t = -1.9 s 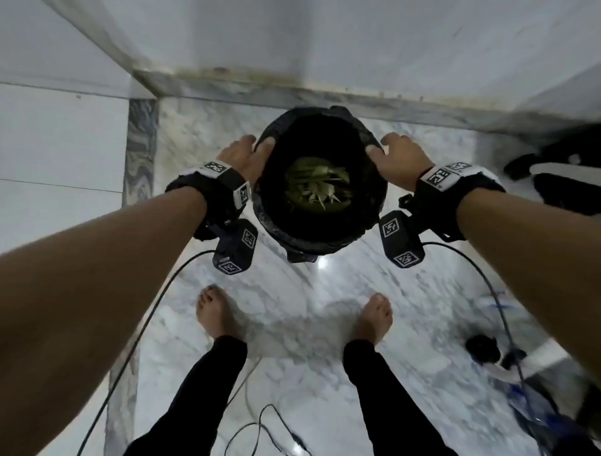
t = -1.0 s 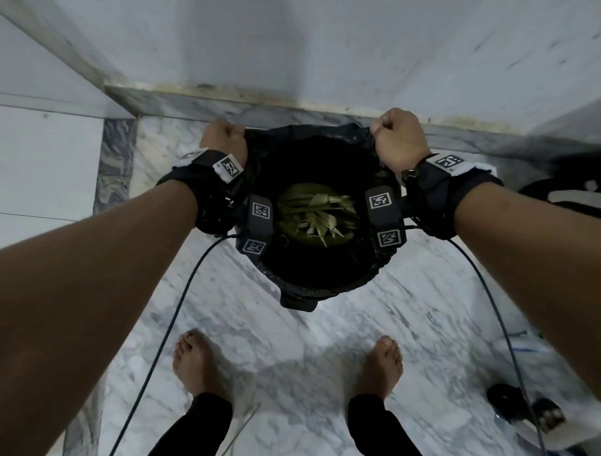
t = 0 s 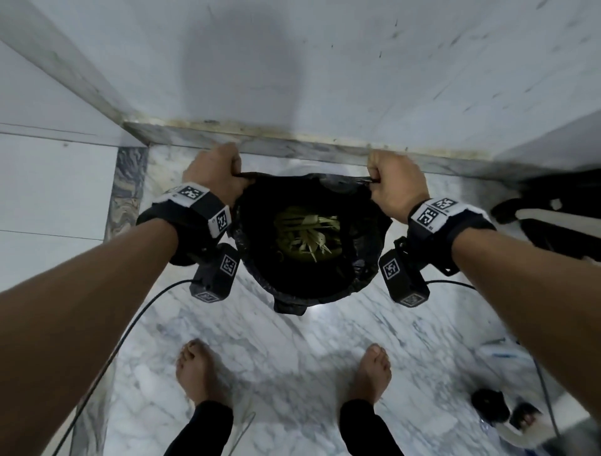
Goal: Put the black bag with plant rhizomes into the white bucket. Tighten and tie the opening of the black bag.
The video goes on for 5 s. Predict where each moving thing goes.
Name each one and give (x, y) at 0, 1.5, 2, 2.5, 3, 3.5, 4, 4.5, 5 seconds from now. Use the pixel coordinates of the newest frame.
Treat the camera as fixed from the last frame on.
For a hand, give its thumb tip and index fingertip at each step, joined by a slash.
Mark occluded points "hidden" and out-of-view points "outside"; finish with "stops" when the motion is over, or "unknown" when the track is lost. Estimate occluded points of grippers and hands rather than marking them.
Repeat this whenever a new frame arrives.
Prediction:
black plastic bag with plant rhizomes: (309, 237) (307, 248) (307, 232) (313, 225) (323, 235) (317, 258) (315, 254) (313, 251) (319, 242)
left hand: (251, 177)/(237, 172) (281, 301)/(284, 301) (268, 277)/(265, 288) (222, 188)/(222, 207) (245, 215)/(265, 200) (312, 239)/(313, 233) (318, 238)/(304, 233) (314, 244)/(305, 240) (275, 219)/(274, 206)
right hand: (380, 188)/(373, 180) (346, 302)/(346, 296) (369, 259)/(372, 263) (424, 202)/(417, 208) (399, 206)/(385, 204) (323, 251)/(325, 221) (318, 262)/(322, 215) (322, 271)/(323, 207) (357, 223)/(352, 201)

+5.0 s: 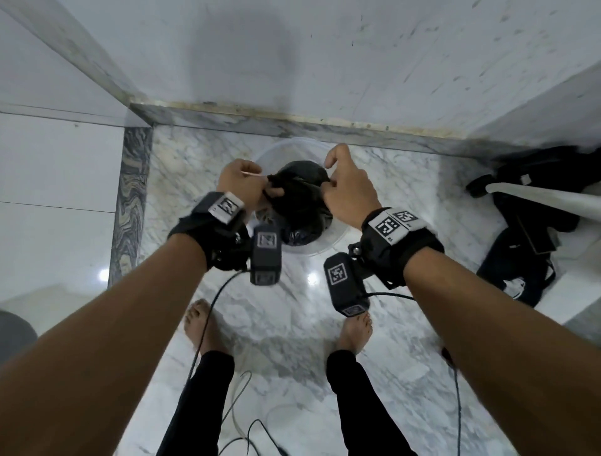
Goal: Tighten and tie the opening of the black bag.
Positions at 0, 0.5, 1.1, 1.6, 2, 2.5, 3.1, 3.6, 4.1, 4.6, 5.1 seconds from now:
black plastic bag with plant rhizomes: (300, 202) (301, 201) (294, 212) (298, 210) (296, 213) (294, 212) (290, 214) (297, 207) stops
left hand: (264, 184)/(263, 173) (244, 174)/(264, 178) (264, 160)/(262, 168) (244, 163)/(236, 177) (220, 173)/(229, 186) (262, 186)/(267, 169) (294, 178)/(300, 170) (261, 173)/(260, 177) (252, 193)/(249, 190) (251, 201)/(248, 193) (250, 201)/(249, 193)
right hand: (330, 186)/(326, 168) (367, 199)/(353, 198) (351, 225)/(359, 224) (364, 235)/(377, 229) (347, 181)/(356, 202) (324, 185)/(326, 173) (284, 198)/(283, 180) (334, 183)/(336, 187) (353, 203)/(349, 200) (350, 206)/(351, 208) (353, 208)/(351, 208)

